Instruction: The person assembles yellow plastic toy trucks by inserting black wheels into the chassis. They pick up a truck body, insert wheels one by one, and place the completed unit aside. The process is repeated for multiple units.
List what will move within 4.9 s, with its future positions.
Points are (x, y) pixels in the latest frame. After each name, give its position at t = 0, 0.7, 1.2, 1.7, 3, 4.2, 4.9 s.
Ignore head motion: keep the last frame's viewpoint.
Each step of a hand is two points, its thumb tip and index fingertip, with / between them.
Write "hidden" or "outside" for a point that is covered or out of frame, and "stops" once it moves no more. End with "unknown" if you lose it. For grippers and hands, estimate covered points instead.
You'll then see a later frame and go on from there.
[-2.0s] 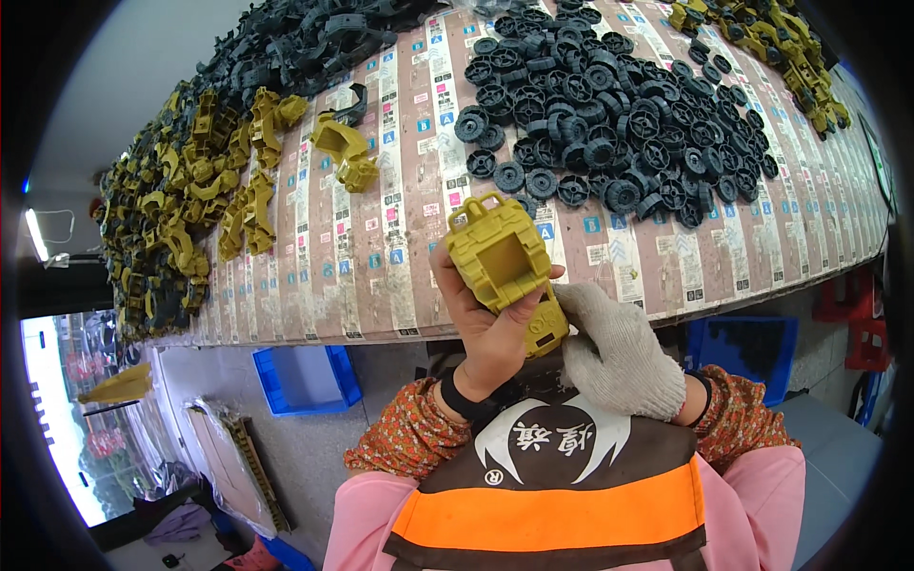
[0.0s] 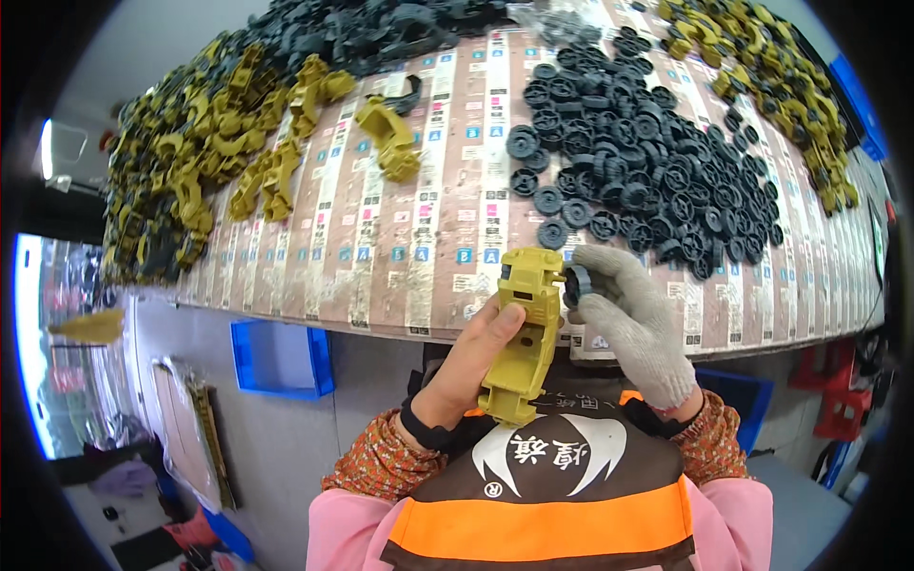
yellow toy truck body: (523, 335) (550, 344) (541, 338) (487, 302) (516, 253) hidden hidden
yellow toy truck body: (388, 137) (388, 137) (388, 137) (388, 137) (388, 137) (393, 138) (437, 251)
black toy wheel: (576, 285) (592, 305) (540, 268) (490, 235) hidden hidden hidden
left hand: (516, 303)/(542, 292) (565, 343)/(552, 293) (555, 320)/(553, 298) (480, 277)/(499, 272) (532, 255)/(491, 208) (411, 127)/(357, 115) (420, 216)/(436, 197)
right hand: (585, 303)/(579, 256) (596, 334)/(598, 278) (603, 280)/(599, 265) (612, 235)/(610, 218) (535, 343)/(565, 253) (697, 240)/(689, 216) (586, 239)/(578, 216)

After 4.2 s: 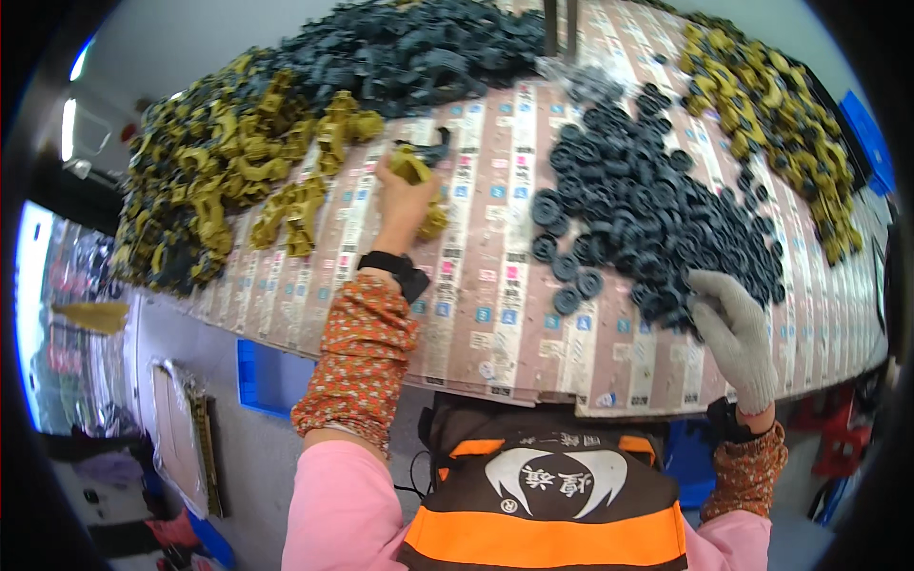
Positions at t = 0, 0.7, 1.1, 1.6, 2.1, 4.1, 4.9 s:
yellow toy truck body: (417, 186) (460, 313) (514, 367) (543, 382) (538, 392) (566, 380) (563, 356)
black toy wheel: hidden hidden (567, 314) (577, 336) (574, 359) hidden hidden
left hand: (436, 176)/(383, 158) (445, 278)/(460, 256) (493, 320)/(536, 326) (545, 358)/(542, 315) (544, 371)/(537, 332) (577, 389)/(587, 312) (568, 330)/(564, 299)
right hand: (702, 308)/(696, 284) (598, 302)/(592, 280) (577, 340)/(573, 300) (586, 353)/(581, 322) (582, 371)/(577, 344) (610, 372)/(611, 315) (685, 327)/(686, 308)

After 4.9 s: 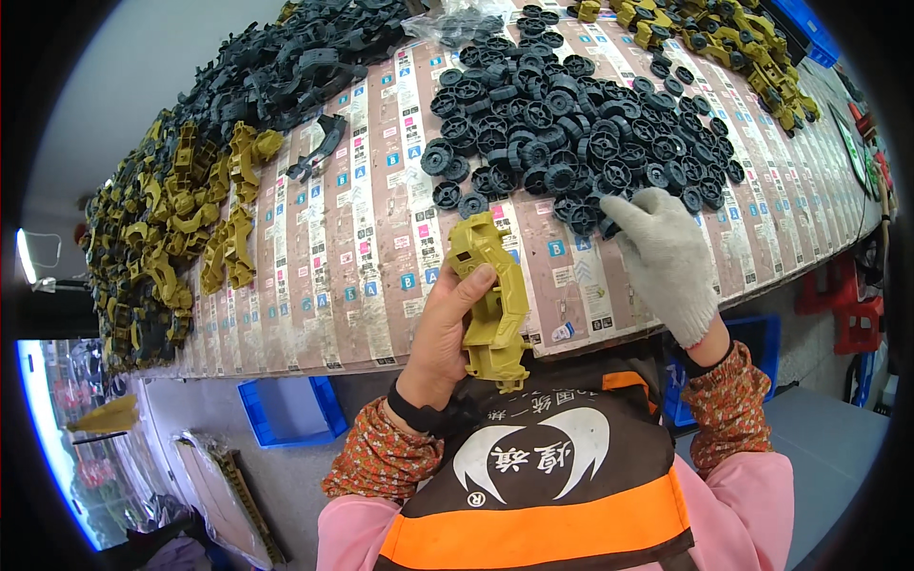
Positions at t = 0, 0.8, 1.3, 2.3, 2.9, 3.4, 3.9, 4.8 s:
yellow toy truck body: (493, 300) (513, 325) (526, 328) (475, 303) (473, 298) (460, 267) (612, 12) hidden
black toy wheel: (611, 224) (549, 264) (521, 253) (466, 234) hidden hidden outside hidden
black toy wheel: hidden hidden hidden (531, 317) (538, 334) (535, 301) (623, 40) hidden
left hand: (486, 270)/(483, 241) (536, 309)/(495, 246) (546, 331)/(506, 250) (459, 264)/(458, 246) (493, 284)/(401, 231) (485, 256)/(368, 222) (388, 235)/(374, 205) (398, 310)/(403, 300)
right hand: (627, 231)/(620, 210) (554, 284)/(553, 238) (562, 312)/(555, 276) (543, 329)/(535, 303) (549, 339)/(531, 320) (514, 330)/(517, 275) (626, 29)/(633, 38) outside

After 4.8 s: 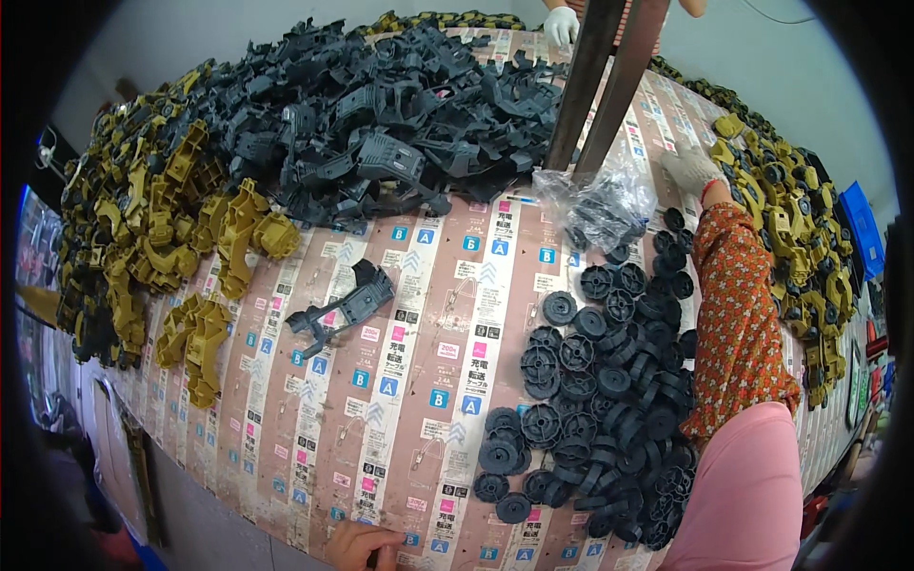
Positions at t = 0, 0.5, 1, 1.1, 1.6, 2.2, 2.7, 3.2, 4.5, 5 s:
yellow toy truck body: (238, 237) (238, 237) (238, 237) (238, 237) (238, 237) (271, 299) (364, 434) (409, 533) outside outside
yellow toy truck body: (276, 236) (276, 236) (276, 236) (276, 236) (276, 236) (313, 304) (401, 476) (384, 452) stops
long dark gray plastic truck part: (343, 308) (343, 308) (343, 308) (343, 308) (343, 308) (356, 320) (367, 334) stops
small dark gray plastic truck part: hidden hidden hidden hidden hidden (236, 233) (242, 308) stops
left hand: (389, 540)/(397, 533) (392, 538)/(397, 533) (398, 531)/(407, 529) (396, 531)/(404, 527) (223, 312)/(217, 288) (301, 291)/(290, 235) (386, 461)/(394, 422) (424, 570)/outside outside/(432, 547) outside/(465, 557)
right hand: (664, 152)/(678, 145) (665, 251)/(667, 235) (692, 327)/(693, 314) (681, 314)/(683, 281) (659, 411)/(653, 360) (667, 527)/(667, 489) (639, 559)/(642, 537) (507, 448)/(493, 430) outside outside/(508, 560)

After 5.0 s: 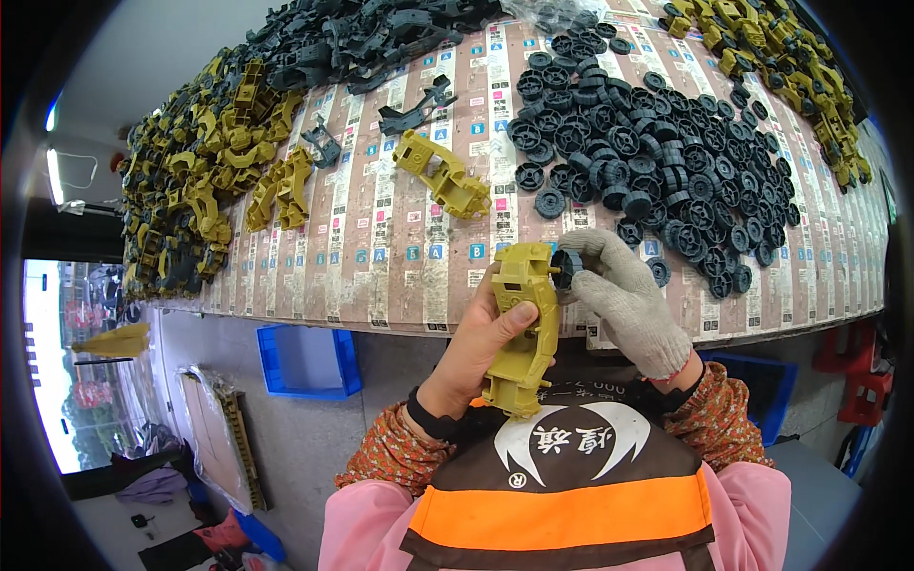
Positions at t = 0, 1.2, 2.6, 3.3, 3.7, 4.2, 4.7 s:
yellow toy truck body: (523, 328) (561, 319) (549, 289) (538, 292) (496, 314) (539, 337) (570, 264)
black toy wheel: (566, 268) hidden hidden hidden (546, 269) hidden hidden
black toy wheel: (657, 271) (656, 272) hidden hidden (504, 361) (513, 387) hidden
black toy wheel: hidden hidden hidden hidden (634, 284) (634, 265) (594, 306)
left hand: (533, 304)/(528, 269) (582, 306)/(561, 248) (585, 283)/(521, 214) (538, 263)/(528, 223) (478, 280)/(507, 258) (515, 280)/(563, 297) (552, 291)/(535, 239)
right hand: (573, 279)/(563, 245) (675, 278)/(668, 245) (609, 351)/(591, 312) (650, 210)/(643, 196) (646, 284)/(646, 267) (632, 288)/(631, 243) (593, 321)/(595, 277)

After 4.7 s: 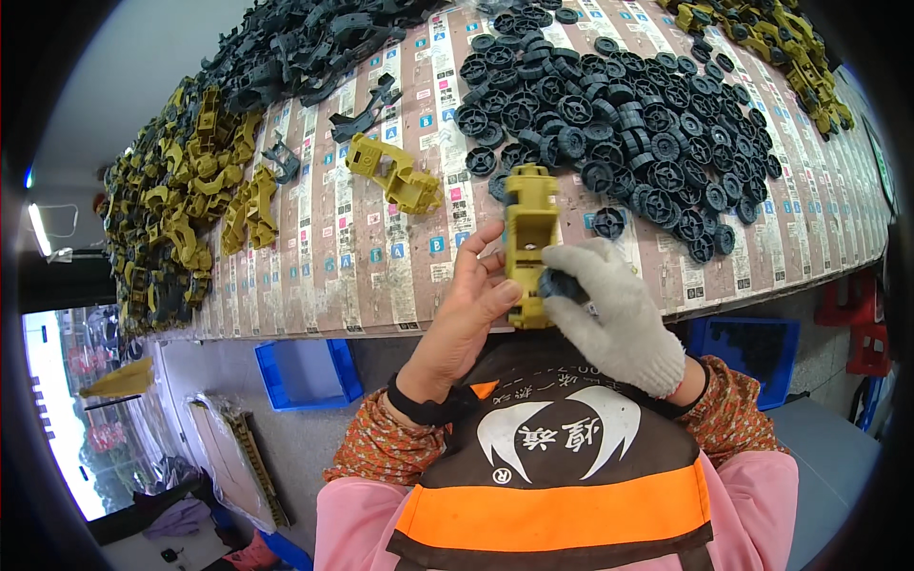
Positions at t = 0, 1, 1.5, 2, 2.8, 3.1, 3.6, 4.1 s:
yellow toy truck body: (531, 246) (521, 294) (532, 300) (542, 298) (501, 278) (475, 280) (465, 272) (479, 288)
black toy wheel: (560, 287) (551, 242) (563, 241) (546, 234) (522, 224) (483, 222) (467, 215) (491, 232)
left hand: (509, 277)/(493, 225) (543, 292)/(483, 224) (548, 293)/(497, 223) (554, 310)/(514, 232) (511, 265)/(483, 220) (470, 264)/(474, 240) (458, 255)/(470, 239) (455, 270)/(492, 261)
right hand: (561, 302)/(556, 257) (561, 267)/(555, 227) (568, 257)/(555, 223) (581, 290)/(564, 240) (586, 184)/(574, 173) (582, 196)/(571, 174) (571, 236)/(568, 217) (520, 249)/(505, 203)

